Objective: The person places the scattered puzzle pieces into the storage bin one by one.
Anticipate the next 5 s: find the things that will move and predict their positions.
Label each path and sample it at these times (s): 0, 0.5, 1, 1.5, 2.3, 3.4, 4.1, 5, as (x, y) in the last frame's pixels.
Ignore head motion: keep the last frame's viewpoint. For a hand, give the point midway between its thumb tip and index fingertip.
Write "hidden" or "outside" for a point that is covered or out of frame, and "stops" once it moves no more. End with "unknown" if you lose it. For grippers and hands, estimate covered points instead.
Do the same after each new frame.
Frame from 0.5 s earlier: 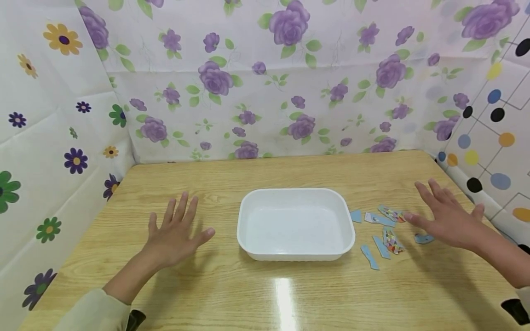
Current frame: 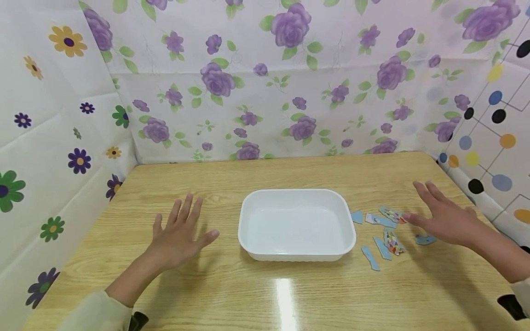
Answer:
multicolored puzzle piece with black back: (393, 215) (393, 215) (393, 215) (393, 215) (393, 215) (396, 215) (399, 208) (383, 192)
left hand: (207, 210) (212, 211) (226, 214) (236, 224) (246, 230) stops
right hand: (403, 196) (400, 198) (399, 198) (395, 205) (384, 211) (386, 211) (390, 206) (375, 190)

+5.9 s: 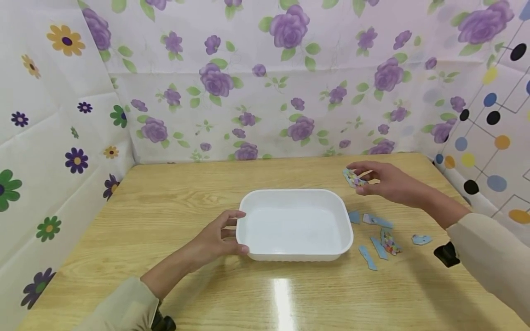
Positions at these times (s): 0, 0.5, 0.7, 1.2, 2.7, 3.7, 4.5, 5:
multicolored puzzle piece with black back: (354, 178) (328, 184) (322, 186) (318, 229) stops
right hand: (345, 177) (321, 182) (314, 184) (297, 188) (317, 188) (334, 187) (353, 187) (365, 195)

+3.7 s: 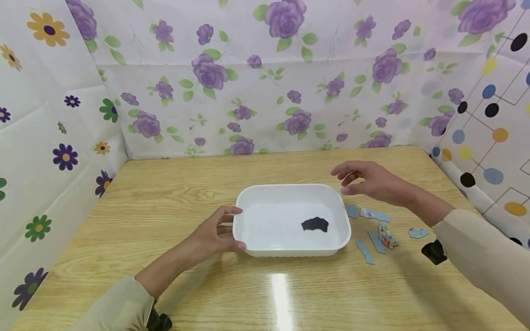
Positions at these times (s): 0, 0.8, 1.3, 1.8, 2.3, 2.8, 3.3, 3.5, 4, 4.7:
long blue puzzle piece with white end: (375, 215) (375, 215) (375, 215) (375, 215) (375, 215) (373, 214) (376, 214) (377, 214) (381, 206) (376, 188)
right hand: (331, 182) (351, 183) (363, 190) (372, 202) (371, 209) (365, 213) (368, 214) (368, 213) (374, 206) (370, 187)

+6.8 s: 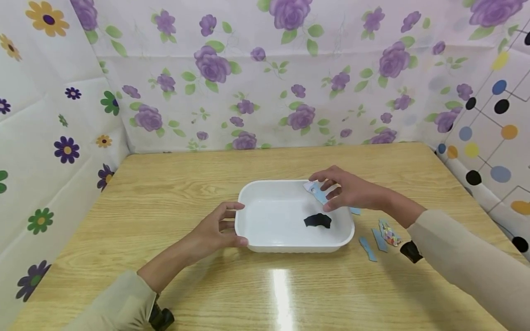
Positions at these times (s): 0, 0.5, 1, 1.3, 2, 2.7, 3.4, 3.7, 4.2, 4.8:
long blue puzzle piece with white end: (316, 192) (307, 201) (296, 209) (292, 218) stops
right hand: (312, 193) (300, 201) (291, 208) (288, 212) (297, 197) (322, 190) (351, 185) (370, 191) (389, 197) (406, 221)

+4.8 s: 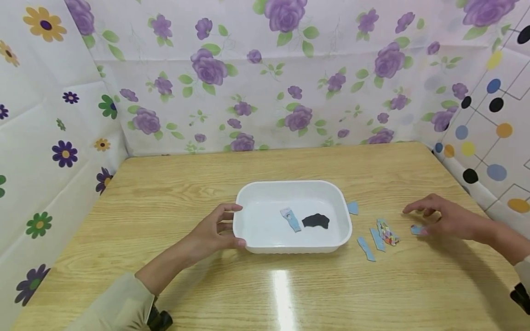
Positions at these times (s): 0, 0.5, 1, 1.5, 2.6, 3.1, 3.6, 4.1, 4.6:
small blue puzzle piece: (418, 230) (418, 230) (420, 229) (418, 228) (397, 205) (385, 191) (366, 186) (346, 181) (324, 184)
right hand: (403, 220) (409, 227) (414, 228) (411, 227) (392, 204) (381, 190) (362, 185) (342, 179) (322, 182)

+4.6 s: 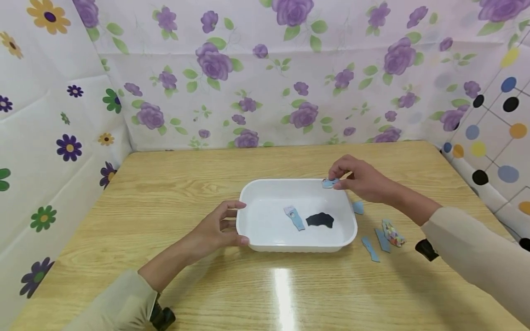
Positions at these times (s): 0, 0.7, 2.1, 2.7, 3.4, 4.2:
small blue puzzle piece: (330, 184) (303, 193) (274, 219) stops
right hand: (328, 181) (301, 191) (271, 211) (276, 204) (309, 177) (342, 175)

